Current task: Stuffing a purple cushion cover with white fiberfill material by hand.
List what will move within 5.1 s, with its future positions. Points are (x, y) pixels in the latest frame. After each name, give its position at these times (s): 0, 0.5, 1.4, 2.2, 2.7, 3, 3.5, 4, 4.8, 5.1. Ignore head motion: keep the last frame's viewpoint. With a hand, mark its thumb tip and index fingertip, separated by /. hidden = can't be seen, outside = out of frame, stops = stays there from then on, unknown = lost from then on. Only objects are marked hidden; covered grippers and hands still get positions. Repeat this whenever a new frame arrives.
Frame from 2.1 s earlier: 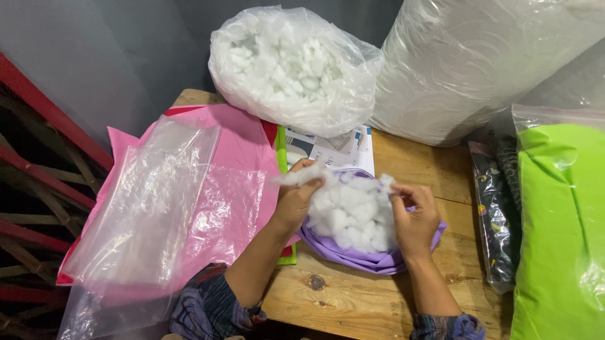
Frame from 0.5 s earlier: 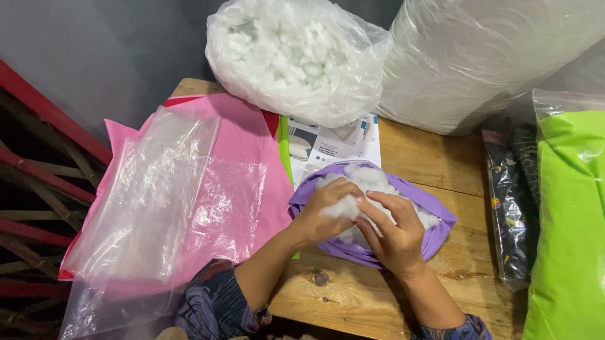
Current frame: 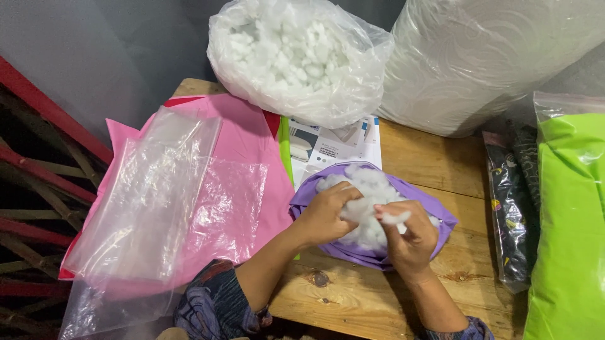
white fiberfill clump: (366, 208) (357, 202) (368, 206) (357, 203) (354, 201) (353, 199) (347, 201) (348, 205) (352, 202) (354, 202)
left hand: (356, 223)/(360, 205) (337, 183)/(340, 170) (351, 218)/(362, 198) (341, 202)/(352, 170) (338, 192)/(344, 167) (320, 175)/(316, 154) (328, 185)/(332, 155) (339, 213)/(366, 178) (332, 189)/(340, 167) (331, 192)/(343, 170)
right hand: (377, 211)/(376, 213) (391, 193)/(406, 181) (393, 207)/(390, 207) (388, 198)/(385, 188) (387, 201)/(394, 186) (412, 192)/(422, 181) (375, 212)/(375, 201) (362, 215)/(364, 204) (396, 219)/(398, 219) (412, 198)/(403, 193)

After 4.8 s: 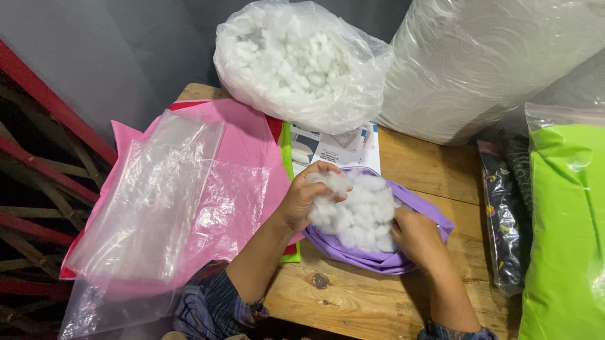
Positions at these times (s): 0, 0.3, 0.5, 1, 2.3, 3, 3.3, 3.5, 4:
white fiberfill clump: (352, 206) (354, 206) (347, 204) (352, 206) (355, 205) (362, 210) (361, 209) (365, 209) (371, 210)
left hand: (333, 193)/(341, 172) (332, 196)/(344, 175) (334, 202)/(350, 173) (354, 224)/(356, 168) (341, 197)/(349, 183) (350, 205)/(356, 191) (355, 213)/(361, 192) (362, 219)/(365, 188) (348, 191)/(351, 175)
right hand: (394, 223)/(395, 224) (410, 203)/(401, 198) (360, 223)/(356, 206) (361, 225)/(359, 216) (380, 218)/(377, 207) (388, 210)/(390, 202) (377, 213)/(382, 196) (375, 217)/(380, 201) (423, 203)/(432, 194)

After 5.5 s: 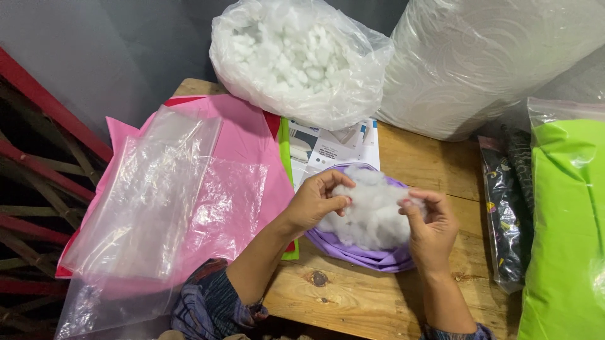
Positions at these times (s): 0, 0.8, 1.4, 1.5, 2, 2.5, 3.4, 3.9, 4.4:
left hand: (349, 203)/(352, 185) (363, 220)/(363, 210) (343, 196)/(344, 185) (343, 191)/(342, 180) (348, 196)/(345, 177) (354, 206)/(352, 196) (358, 213)/(355, 211) (359, 203)/(350, 208) (310, 186)/(314, 174)
right hand: (403, 200)/(412, 195) (336, 231)/(344, 213) (381, 214)/(381, 192) (393, 202)/(394, 187) (398, 196)/(388, 181) (372, 208)/(373, 202) (355, 221)/(360, 207) (397, 202)/(392, 188) (328, 223)/(325, 202)

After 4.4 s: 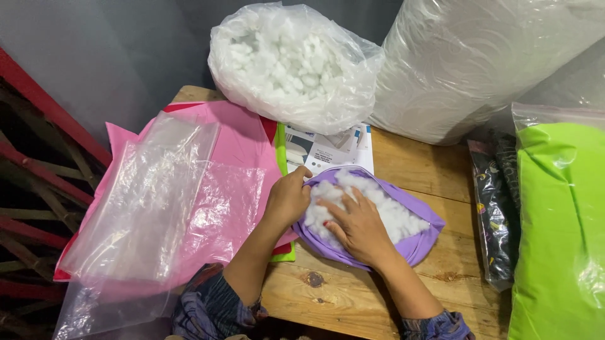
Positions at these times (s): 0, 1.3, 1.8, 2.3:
left hand: (306, 188)/(310, 177) (357, 213)/(362, 190) (355, 202)/(367, 183) (356, 214)/(358, 190)
right hand: (324, 224)/(321, 204) (368, 216)/(374, 195) (364, 209)/(366, 184) (358, 212)/(361, 189)

